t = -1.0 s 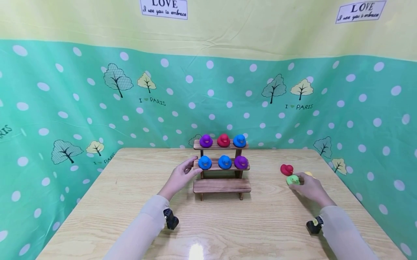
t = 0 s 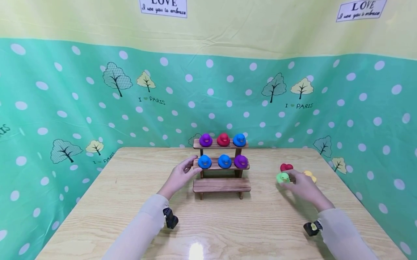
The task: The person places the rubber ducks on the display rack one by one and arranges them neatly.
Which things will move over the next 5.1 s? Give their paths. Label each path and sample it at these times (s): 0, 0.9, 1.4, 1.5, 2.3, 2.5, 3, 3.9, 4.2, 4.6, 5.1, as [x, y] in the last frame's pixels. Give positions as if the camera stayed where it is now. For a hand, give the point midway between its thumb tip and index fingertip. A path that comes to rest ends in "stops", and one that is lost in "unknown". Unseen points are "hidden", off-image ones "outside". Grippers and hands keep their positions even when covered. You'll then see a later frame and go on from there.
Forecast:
green rubber duck: [283, 178] [263, 178] [244, 182] [241, 183] [214, 185] [210, 185] [206, 185] stops
right hand: [281, 180] [261, 181] [241, 185] [238, 186] [209, 188] [205, 188] [201, 186] [201, 187] [203, 187] [209, 188] [220, 189]

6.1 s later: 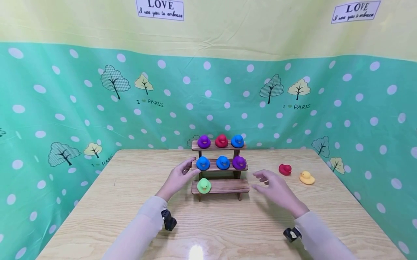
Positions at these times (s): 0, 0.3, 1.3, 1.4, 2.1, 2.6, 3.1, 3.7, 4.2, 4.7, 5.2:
red rubber duck: [285, 170] [285, 170] [285, 170] [285, 169] [283, 168] [280, 170] [279, 171] [280, 170] [278, 170] [274, 171] [266, 176]
right hand: [252, 181] [263, 177] [281, 166] [281, 166] [281, 168] [278, 172] [278, 173] [277, 172] [274, 171] [270, 173] [262, 178]

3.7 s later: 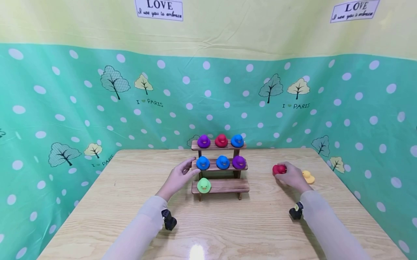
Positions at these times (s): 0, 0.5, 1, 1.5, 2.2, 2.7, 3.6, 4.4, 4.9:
red rubber duck: [280, 170] [277, 170] [273, 171] [265, 176] [251, 183] [234, 184] [225, 184] stops
right hand: [277, 172] [274, 170] [270, 172] [262, 177] [246, 185] [229, 186] [220, 186] stops

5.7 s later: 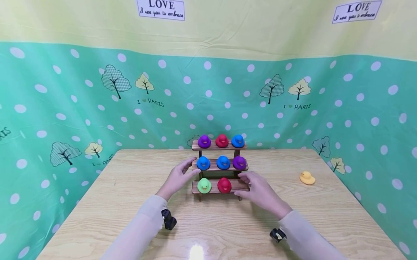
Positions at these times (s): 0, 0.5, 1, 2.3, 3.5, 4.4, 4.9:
yellow rubber duck: [307, 178] [307, 178] [307, 178] [307, 177] [306, 176] [307, 176] [301, 172]
right hand: [235, 185] [250, 180] [269, 175] [306, 175] [306, 178] [306, 177] [299, 174]

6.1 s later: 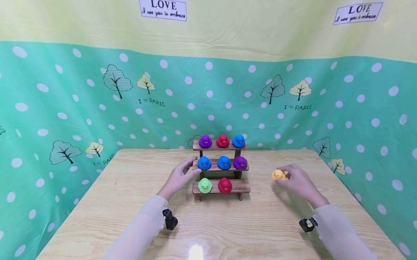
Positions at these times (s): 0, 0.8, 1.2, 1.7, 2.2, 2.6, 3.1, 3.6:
yellow rubber duck: [279, 175] [260, 182] [253, 185] [244, 186] [243, 186] stops
right hand: [276, 176] [258, 183] [249, 186] [242, 188] [242, 188] [241, 187] [241, 186] [246, 185]

